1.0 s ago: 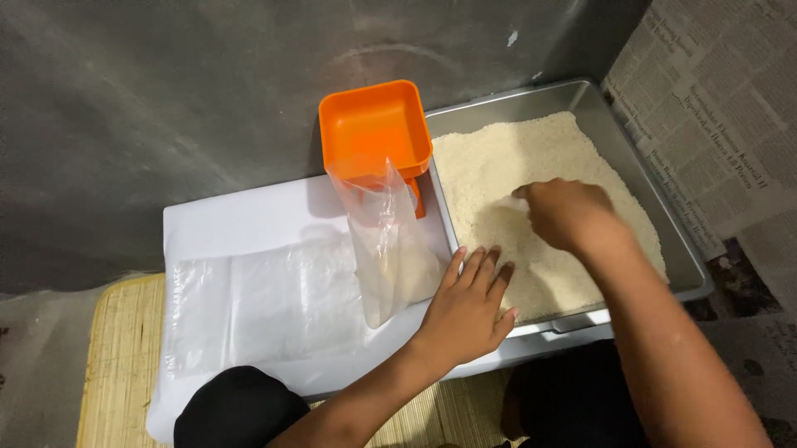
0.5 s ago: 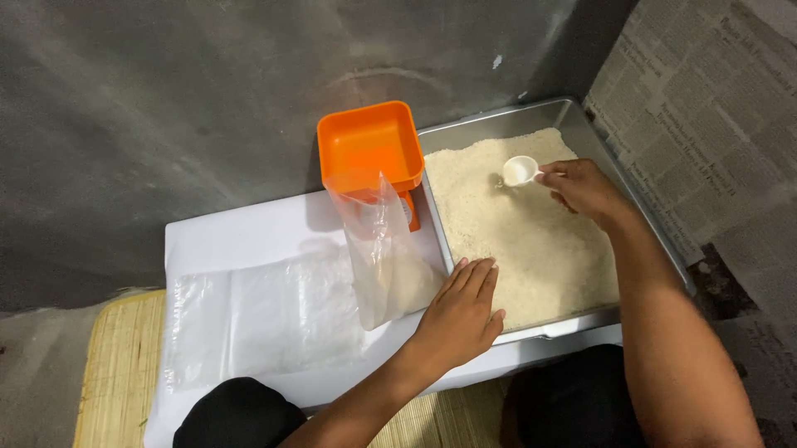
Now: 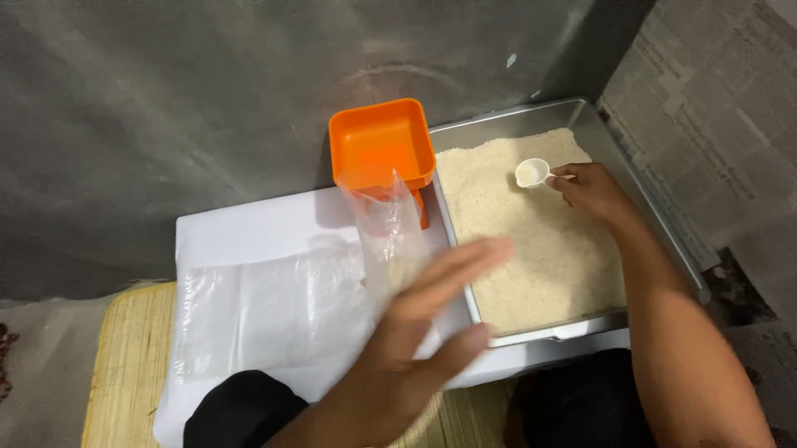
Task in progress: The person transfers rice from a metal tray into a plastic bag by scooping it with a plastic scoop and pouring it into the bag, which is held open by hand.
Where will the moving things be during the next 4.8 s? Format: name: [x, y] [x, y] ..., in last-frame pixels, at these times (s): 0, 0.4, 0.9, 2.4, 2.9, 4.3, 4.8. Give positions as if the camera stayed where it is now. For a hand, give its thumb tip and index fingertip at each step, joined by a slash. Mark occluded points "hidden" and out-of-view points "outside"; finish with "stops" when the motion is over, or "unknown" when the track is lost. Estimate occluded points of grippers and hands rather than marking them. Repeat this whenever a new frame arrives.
white plastic scoop: [538, 173] [488, 162] [401, 169] [538, 139] [543, 187] [390, 176] [375, 192]
clear plastic bag with rice: [391, 243] [388, 255] [387, 260] [388, 253] [388, 253] [387, 263] [385, 262]
left hand: [485, 328]/[506, 249] [351, 225]/[357, 198] [357, 222]/[366, 207] [488, 341]/[507, 326] [491, 310]/[489, 284] [356, 228]/[368, 218] [331, 229]/[348, 226]
right hand: [552, 183]/[550, 180] [505, 176]/[505, 164] [419, 194]/[414, 159] [550, 161]/[554, 153] [560, 193]/[558, 200] [418, 201]/[402, 188] [401, 218]/[386, 201]

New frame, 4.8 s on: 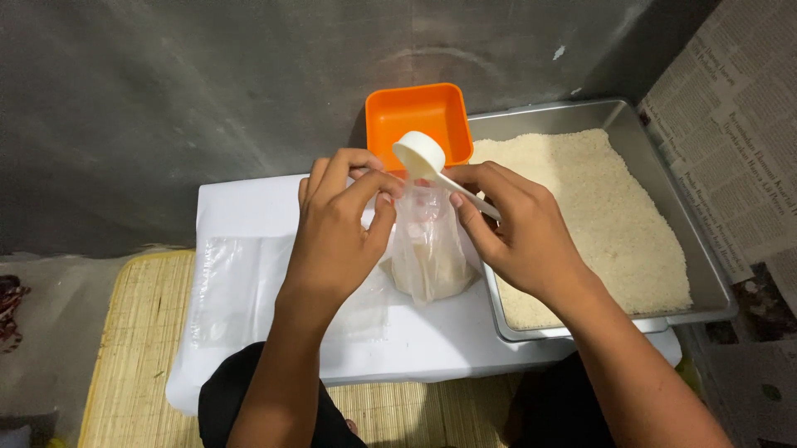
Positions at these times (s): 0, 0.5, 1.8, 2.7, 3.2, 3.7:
white plastic scoop: [431, 165] [539, 112] [534, 110] [423, 161] [523, 124] [552, 179]
clear plastic bag with rice: [427, 240] [424, 231] [424, 221] [427, 231] [452, 229] [452, 229]
left hand: [382, 200]/[398, 199] [371, 192]/[387, 199] [362, 185]/[371, 188] [345, 189]/[371, 193] [453, 238]/[439, 229] [500, 187]/[485, 190]
right hand: [456, 195]/[441, 176] [560, 147]/[559, 131] [563, 141]/[554, 114] [468, 213]/[438, 176] [549, 166]/[542, 138] [579, 190]/[569, 179]

